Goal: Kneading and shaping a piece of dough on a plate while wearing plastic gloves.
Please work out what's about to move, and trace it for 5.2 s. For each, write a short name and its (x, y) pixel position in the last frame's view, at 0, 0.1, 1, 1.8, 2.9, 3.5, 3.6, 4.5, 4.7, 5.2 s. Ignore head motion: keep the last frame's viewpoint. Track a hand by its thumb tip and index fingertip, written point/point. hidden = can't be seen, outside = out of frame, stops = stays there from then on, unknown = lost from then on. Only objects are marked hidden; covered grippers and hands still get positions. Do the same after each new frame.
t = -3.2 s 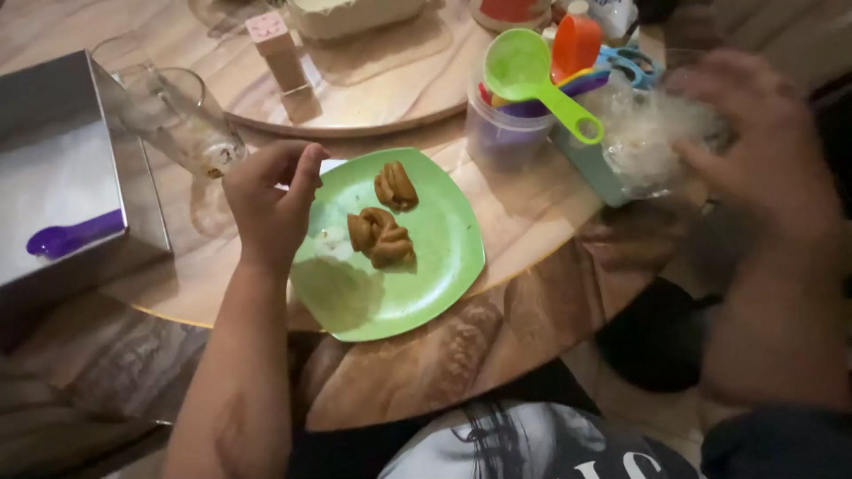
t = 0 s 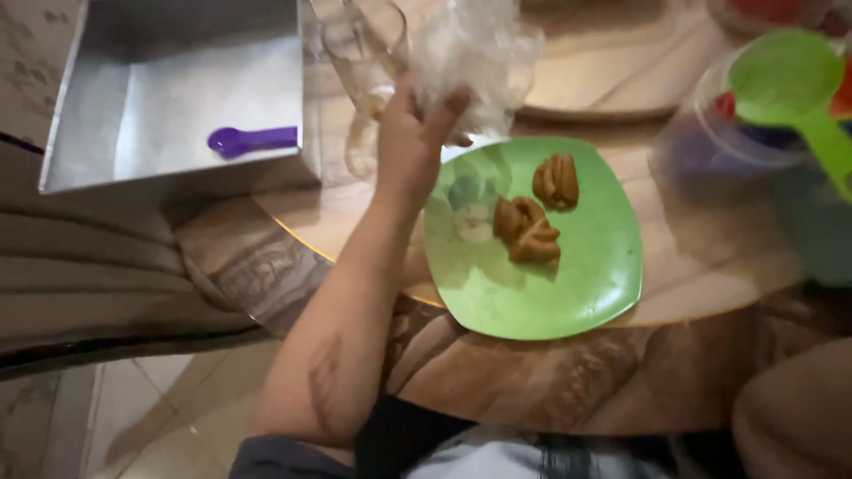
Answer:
left hand: (465, 94)/(456, 82) (474, 104)/(468, 95) (408, 86)/(410, 86) (522, 161)/(525, 137) (579, 204)/(586, 181) (595, 208)/(600, 176) (598, 214)/(609, 185) (621, 249)/(647, 231) (609, 261)/(644, 237) (426, 89)/(470, 59)

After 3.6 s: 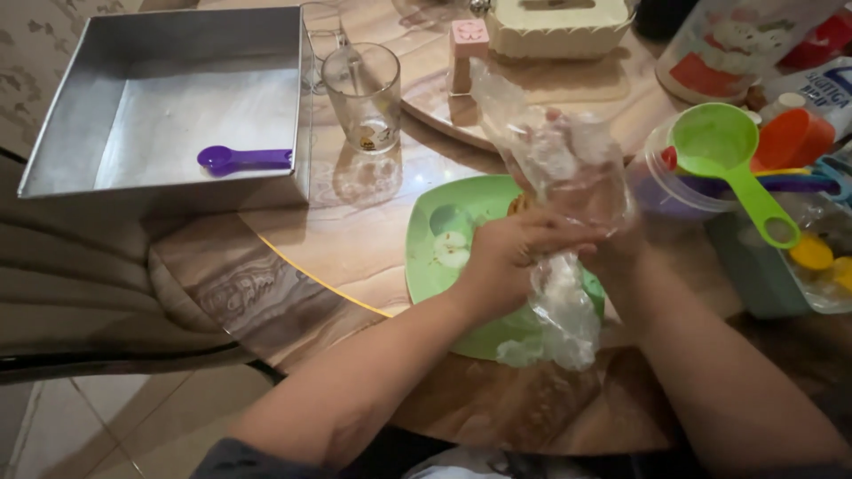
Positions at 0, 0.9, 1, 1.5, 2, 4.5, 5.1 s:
left hand: (585, 260)/(596, 236) (601, 293)/(626, 279) (589, 304)/(622, 284) (442, 138)/(480, 117) (437, 126)/(451, 143) (608, 288)/(617, 272) (615, 321)/(617, 299)
right hand: (606, 170)/(564, 127) (550, 186)/(546, 120) (549, 167)/(545, 121) (481, 239)/(494, 153) (471, 264)/(461, 193) (597, 220)/(530, 191) (525, 184)/(542, 145)

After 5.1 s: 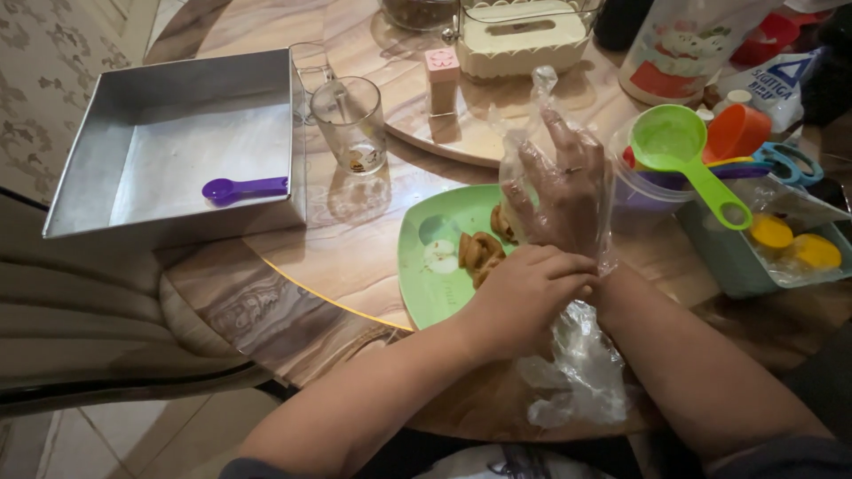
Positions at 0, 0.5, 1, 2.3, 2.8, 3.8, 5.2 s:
left hand: (593, 301)/(593, 281) (583, 292)/(593, 279) (599, 311)/(609, 287) (615, 308)/(635, 289) (592, 327)/(626, 301) (383, 154)/(390, 112) (435, 171)/(440, 169)
right hand: (500, 182)/(513, 145) (501, 160)/(526, 121) (527, 161)/(545, 154) (512, 160)/(524, 128) (499, 174)/(517, 167) (511, 193)/(532, 134) (538, 188)/(524, 122)

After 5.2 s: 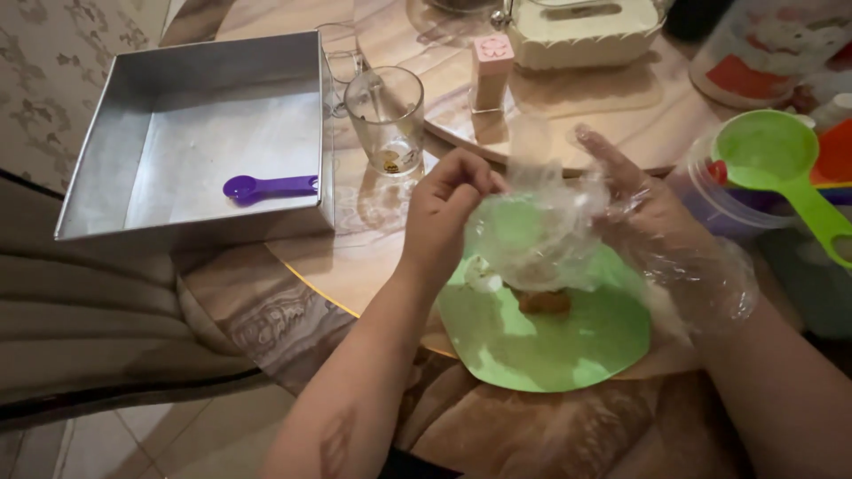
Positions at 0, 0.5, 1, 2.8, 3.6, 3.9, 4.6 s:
left hand: (477, 191)/(484, 190) (599, 277)/(617, 221) (515, 207)/(513, 154) (454, 192)/(488, 107) (505, 162)/(521, 106) (525, 147)/(526, 105) (577, 277)/(529, 253)
right hand: (597, 216)/(582, 134) (622, 173)/(643, 131) (519, 275)/(522, 244) (470, 339)/(464, 326) (466, 293)/(461, 266) (501, 267)/(499, 264) (603, 273)/(576, 258)

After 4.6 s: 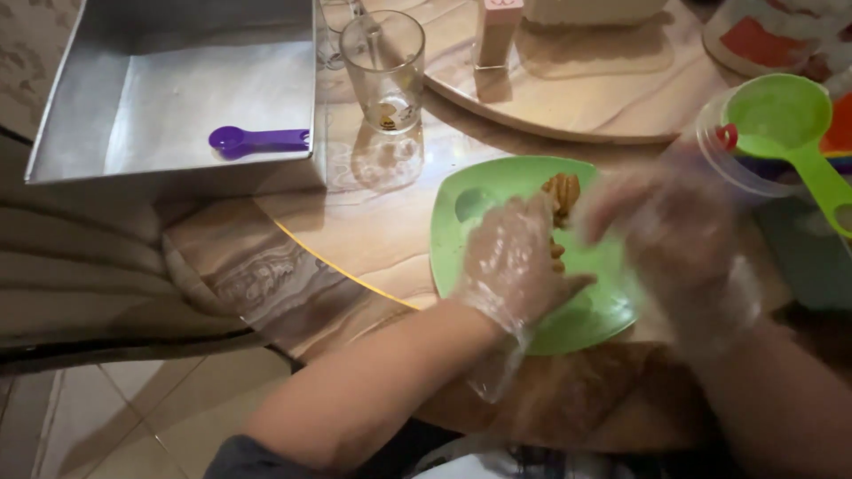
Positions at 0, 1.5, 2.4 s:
brown dough: (556, 226) (551, 208) (624, 213)
left hand: (585, 244)/(534, 219) (504, 137)/(516, 162) (530, 120)/(549, 132)
right hand: (624, 235)/(595, 219) (517, 226)/(536, 216) (558, 147)/(553, 136)

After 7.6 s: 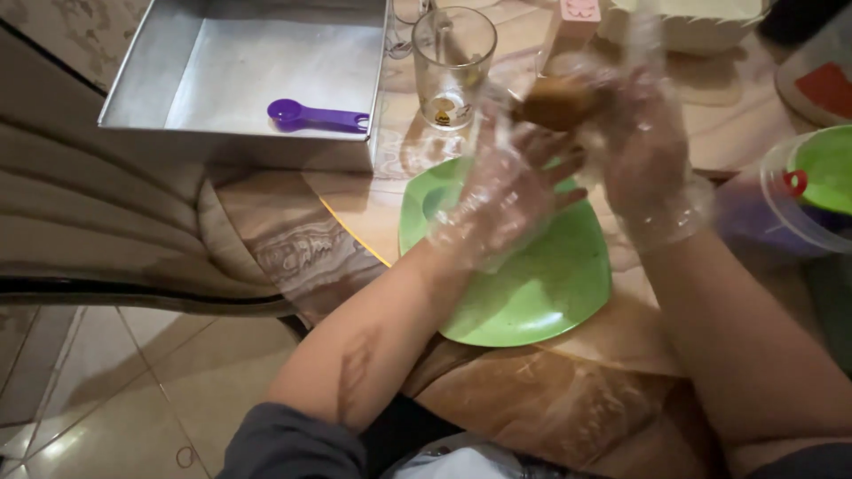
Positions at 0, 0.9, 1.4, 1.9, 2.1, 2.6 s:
brown dough: (556, 104) (525, 156) (531, 153) (537, 151) (497, 136) (495, 188)
left hand: (495, 105)/(575, 123) (496, 108)/(518, 135) (489, 119)/(548, 116) (480, 124)/(541, 109) (457, 112)/(508, 112) (482, 97)/(489, 143)
right hand: (597, 101)/(591, 93) (505, 186)/(498, 111) (502, 180)/(531, 197) (540, 126)/(523, 154) (498, 181)/(489, 173) (539, 170)/(540, 157)

